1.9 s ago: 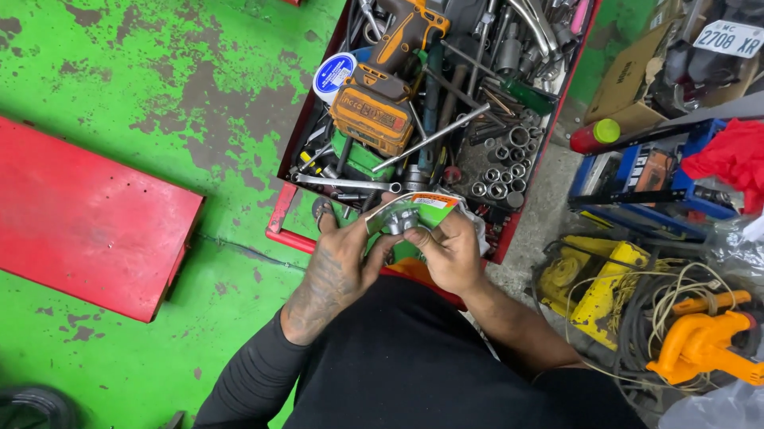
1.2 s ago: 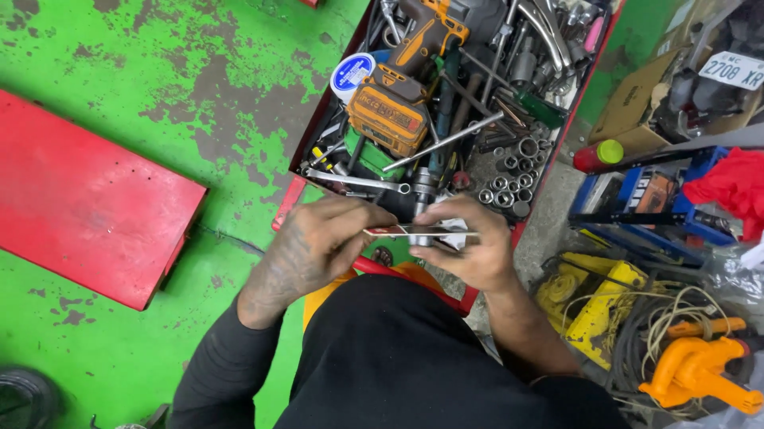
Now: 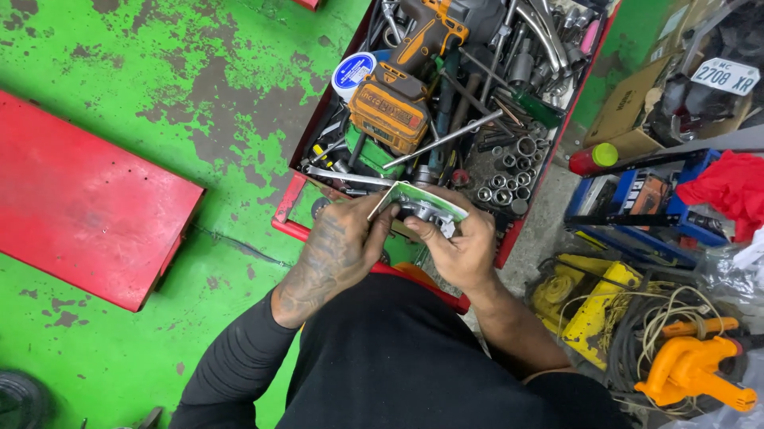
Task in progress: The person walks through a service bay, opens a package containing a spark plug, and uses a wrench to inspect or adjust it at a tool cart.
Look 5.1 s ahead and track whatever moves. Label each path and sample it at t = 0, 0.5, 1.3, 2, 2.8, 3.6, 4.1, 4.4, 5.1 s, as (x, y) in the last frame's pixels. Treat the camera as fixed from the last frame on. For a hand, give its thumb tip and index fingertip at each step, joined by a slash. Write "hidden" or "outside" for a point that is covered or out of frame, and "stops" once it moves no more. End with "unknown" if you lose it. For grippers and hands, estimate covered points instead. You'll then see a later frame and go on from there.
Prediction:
green cardboard blister package: (418, 200) (430, 201) (429, 228) (438, 228) (432, 224) (458, 210) (427, 233) (440, 244) (446, 241)
small shiny metal engine part: (427, 214) (433, 214) (433, 238) (440, 232) (437, 234) hidden hidden hidden hidden
left hand: (390, 216)/(398, 217) (413, 206)/(413, 203) (392, 240)/(392, 229) (400, 233)/(384, 229) (392, 219)/(384, 214) (417, 209)/(430, 192) (401, 216)/(410, 213) (427, 258)/(426, 220) (445, 265)/(446, 216)
right hand: (408, 220)/(422, 191) (410, 216)/(426, 186) (408, 253)/(405, 210) (407, 232)/(408, 205) (404, 242)/(418, 202) (453, 202)/(462, 182) (475, 240)/(438, 179) (463, 210)/(436, 218) (481, 201)/(464, 226)

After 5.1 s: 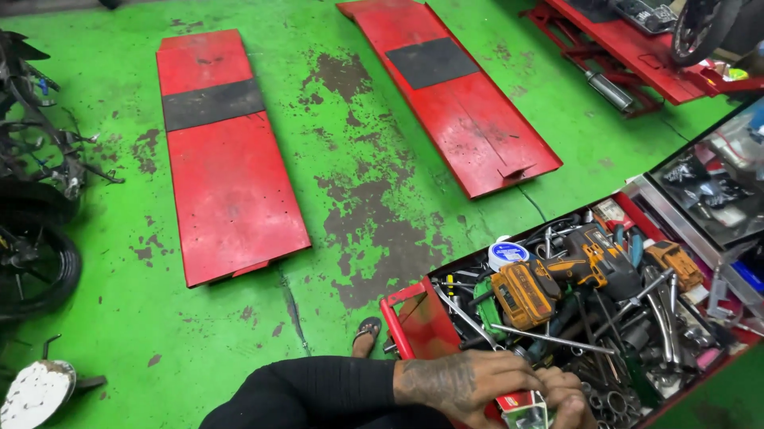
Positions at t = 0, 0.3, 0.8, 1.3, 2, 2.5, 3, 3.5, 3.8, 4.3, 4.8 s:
green cardboard blister package: (524, 411) (515, 420) (532, 409) (509, 368) (520, 352) (466, 376) (476, 353) (433, 316) (410, 313) (422, 316) (422, 315)
small shiny metal engine part: hidden hidden hidden hidden hidden hidden hidden (519, 371) (517, 371) (519, 383) (525, 385)
black printed backing card: hidden hidden hidden hidden hidden (527, 408) (527, 375) (467, 329) (439, 319) (452, 326) (451, 324)
left hand: outside/(540, 389) outside/(525, 397) (519, 412)/(503, 392) (496, 370)/(484, 355) (510, 347)/(490, 343) (457, 361)/(474, 364) (482, 359)/(488, 347) (452, 330)/(446, 305) (418, 322)/(418, 296) (431, 329)/(432, 303) (429, 326)/(431, 302)
right hand: (573, 401)/(542, 413) (557, 397)/(530, 411) (586, 385)/(553, 395) (545, 377)/(511, 353) (522, 351)/(530, 343) (520, 412)/(514, 391) (541, 365)/(542, 354) (558, 389)/(529, 356) (549, 387)/(527, 350) (533, 399)/(526, 361) (522, 395)/(528, 365)

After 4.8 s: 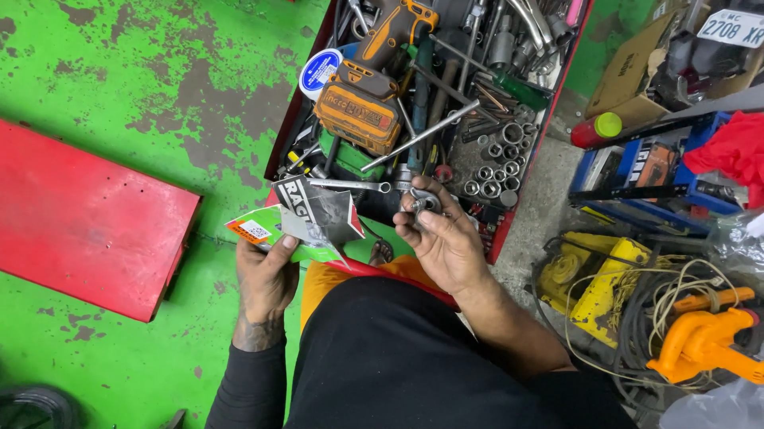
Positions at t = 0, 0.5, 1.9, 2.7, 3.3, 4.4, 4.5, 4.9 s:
green cardboard blister package: (282, 232) (288, 232) (424, 197) stops
small shiny metal engine part: (423, 204) (427, 206) (441, 214) (429, 227) stops
black printed backing card: (318, 212) (324, 212) (429, 170) stops
left hand: (297, 238)/(281, 210) (305, 234)/(291, 213) (429, 237)/(426, 225) (409, 236)/(406, 228) (413, 239)/(418, 229) (411, 239)/(408, 232) (409, 244)/(406, 232) (407, 238)/(404, 235)
right hand: (424, 216)/(414, 182) (426, 219)/(418, 187) (453, 230)/(441, 194) (440, 237)/(427, 216) (444, 237)/(432, 220) (440, 240)/(426, 219) stops

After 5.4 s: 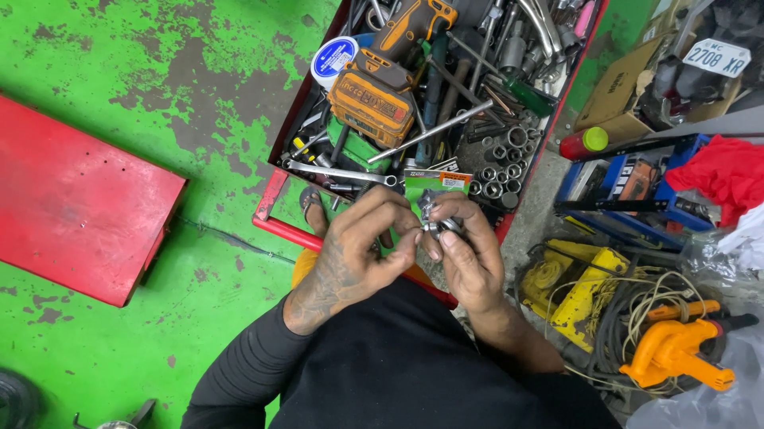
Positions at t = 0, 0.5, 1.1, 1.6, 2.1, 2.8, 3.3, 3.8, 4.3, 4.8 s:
small shiny metal engine part: (443, 226) (444, 226) (446, 224) (443, 221) (421, 233) (422, 209) (420, 229) stops
left hand: (423, 229)/(417, 231) (421, 230)/(423, 221) (420, 244)/(422, 219) (415, 283)/(425, 269) (406, 236)/(412, 225) (412, 228)/(405, 219) (398, 219)/(399, 215) (395, 228)/(394, 210) (396, 235)/(397, 204) (389, 223)/(387, 221)
right hand: (447, 235)/(433, 213) (449, 233)/(435, 214) (449, 233)/(435, 214) (447, 234)/(435, 204) (419, 248)/(422, 198) (416, 214)/(408, 190) (400, 237)/(400, 217) stops

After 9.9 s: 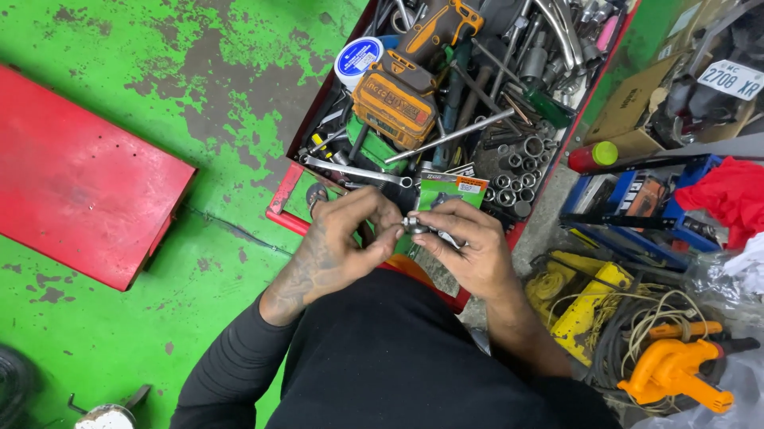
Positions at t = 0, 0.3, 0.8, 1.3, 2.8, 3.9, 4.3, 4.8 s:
small shiny metal engine part: (424, 229) (419, 230) (413, 243) (407, 256) (504, 216) stops
long steel T-handle wrench: (509, 52) (509, 52) (509, 52) (509, 52) outside outside stops
left hand: (405, 228)/(397, 224) (395, 235)/(397, 226) (386, 237)/(388, 236) (382, 249)/(381, 255) (508, 101)/(504, 104) outside outside (587, 71)/(586, 49)
right hand: (412, 235)/(410, 215) (411, 236)/(406, 217) (401, 252)/(397, 230) (398, 266)/(395, 244) (490, 213)/(502, 199) (488, 219)/(503, 203) (489, 215)/(502, 201) (491, 213)/(499, 200)

